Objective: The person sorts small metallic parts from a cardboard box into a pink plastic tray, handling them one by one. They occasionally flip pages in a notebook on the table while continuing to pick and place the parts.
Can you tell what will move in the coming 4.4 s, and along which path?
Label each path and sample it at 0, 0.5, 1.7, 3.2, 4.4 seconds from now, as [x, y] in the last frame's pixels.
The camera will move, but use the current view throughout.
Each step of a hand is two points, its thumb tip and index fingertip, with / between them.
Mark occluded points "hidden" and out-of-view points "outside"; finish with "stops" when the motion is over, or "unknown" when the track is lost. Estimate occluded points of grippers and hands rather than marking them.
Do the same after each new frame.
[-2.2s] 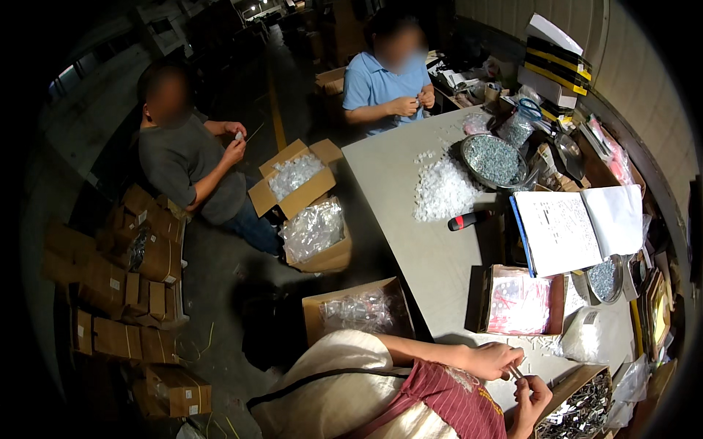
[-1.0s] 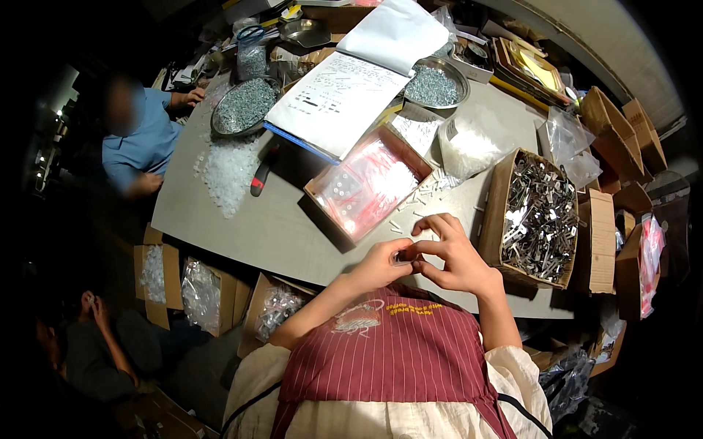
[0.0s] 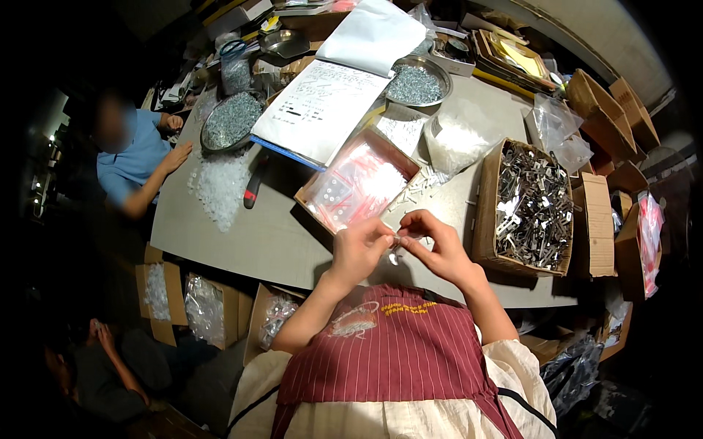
small clear zip bag: [395, 248] [375, 253] hidden hidden hidden
flat metal bracket: [394, 255] [375, 259] hidden hidden hidden
small clear zip bag: hidden hidden [351, 183] [374, 251] [430, 252]
left hand: [391, 237]/[389, 235] [369, 244]/[367, 244] [267, 280]/[269, 284] [377, 248]/[382, 245] [427, 253]/[427, 239]
right hand: [404, 239]/[406, 228] [381, 247]/[384, 242] [353, 189]/[358, 180] [432, 228]/[439, 223] [451, 247]/[453, 240]

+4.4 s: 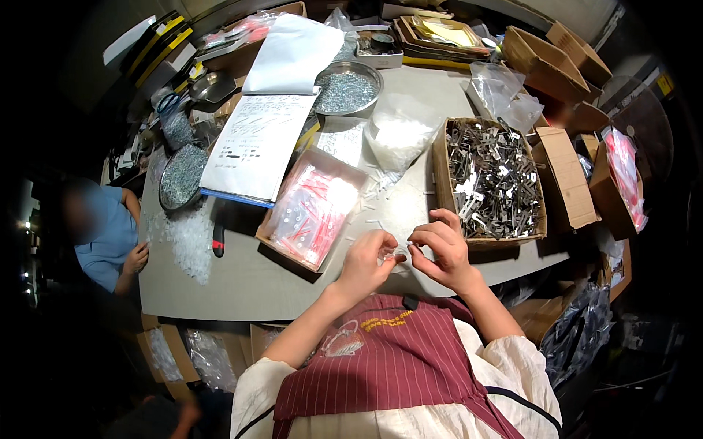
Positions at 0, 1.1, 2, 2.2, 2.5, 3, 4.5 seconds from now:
small clear zip bag: [395, 256] [390, 259] [402, 251] [390, 255] [385, 249] [363, 252] [335, 257]
flat metal bracket: hidden hidden [410, 251] [391, 252] [385, 255] hidden [342, 259]
left hand: [394, 257]/[391, 243] [400, 269]/[394, 249] [407, 253]/[407, 240] [406, 259]/[403, 247] [375, 247]/[378, 240] [351, 249]/[350, 246] [311, 254]/[310, 252]
right hand: [414, 246]/[413, 240] [494, 190]/[499, 193] [426, 258]/[427, 250] [416, 262]/[402, 249] [400, 248]/[400, 240] [369, 254]/[365, 242] [341, 270]/[336, 265]

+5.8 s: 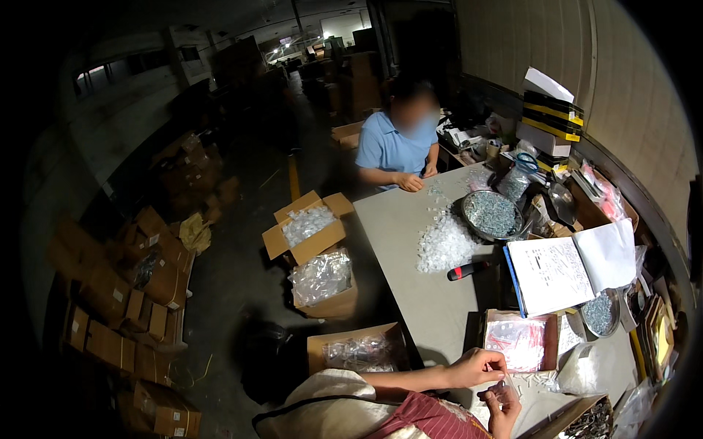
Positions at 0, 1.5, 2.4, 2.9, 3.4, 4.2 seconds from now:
small clear zip bag: [501, 389] [490, 374] [384, 344] hidden hidden hidden
small clear zip bag: hidden hidden hidden [517, 358] [485, 381] [461, 381]
left hand: [501, 375]/[501, 373] [481, 360]/[483, 362] [390, 336]/[396, 335] [397, 325]/[407, 340] [481, 368]/[486, 368] [470, 372]/[470, 370]
right hand: [485, 395]/[491, 385] [491, 393]/[493, 391] [508, 363]/[512, 358] [523, 360]/[517, 360] [498, 397]/[492, 395] [510, 388]/[516, 387]

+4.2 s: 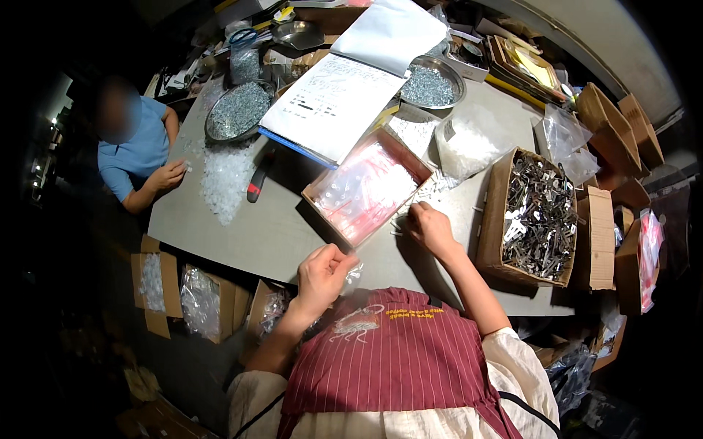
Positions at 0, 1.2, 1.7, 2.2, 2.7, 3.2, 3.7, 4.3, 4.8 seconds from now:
small clear zip bag: [351, 274] [418, 256] [423, 285] [404, 261] [401, 260] [424, 256] [424, 262] [445, 268] [433, 249]
flat metal bracket: hidden hidden hidden hidden [547, 241] [548, 247] [534, 240] [442, 262] [438, 254]
left hand: [349, 260]/[347, 258] [414, 262]/[418, 245] [418, 268]/[431, 257] [413, 270]/[410, 259] [410, 266]/[407, 257] [432, 265]/[433, 254] [436, 268]/[433, 259] [439, 267]/[438, 254] [428, 239]/[433, 232]
right hand: [410, 223]/[415, 216] [445, 263]/[435, 248] [432, 301]/[417, 280] [545, 231]/[548, 225] [553, 230]/[556, 229] [559, 246]/[557, 243] [551, 246]/[545, 243] [449, 276]/[443, 263] [451, 256]/[455, 253]

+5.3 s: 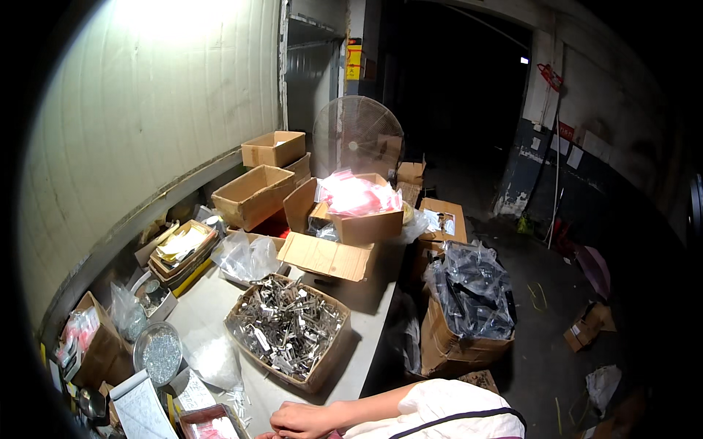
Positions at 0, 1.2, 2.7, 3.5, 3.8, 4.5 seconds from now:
left hand: [278, 435]/[274, 435] outside unknown
right hand: [281, 434]/[283, 429] [234, 438]/[209, 431] outside outside [222, 432]/[221, 432] outside

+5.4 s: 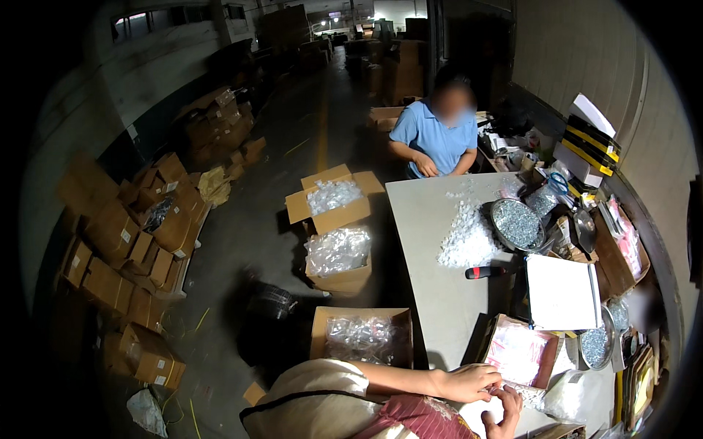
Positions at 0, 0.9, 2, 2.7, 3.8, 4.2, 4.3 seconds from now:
small clear zip bag: [493, 393] [487, 400] [458, 387] [481, 409] [468, 397] [471, 392] [471, 391]
left hand: [487, 399]/[494, 386] [469, 401]/[482, 397] [459, 393]/[463, 386] [477, 415]/[486, 408] [471, 407]/[476, 401] [473, 400]/[479, 394] [473, 399]/[480, 393]
right hand: [490, 410]/[497, 392] [459, 432]/[466, 407] [505, 402]/[510, 404] [489, 415]/[499, 407] outside outside outside

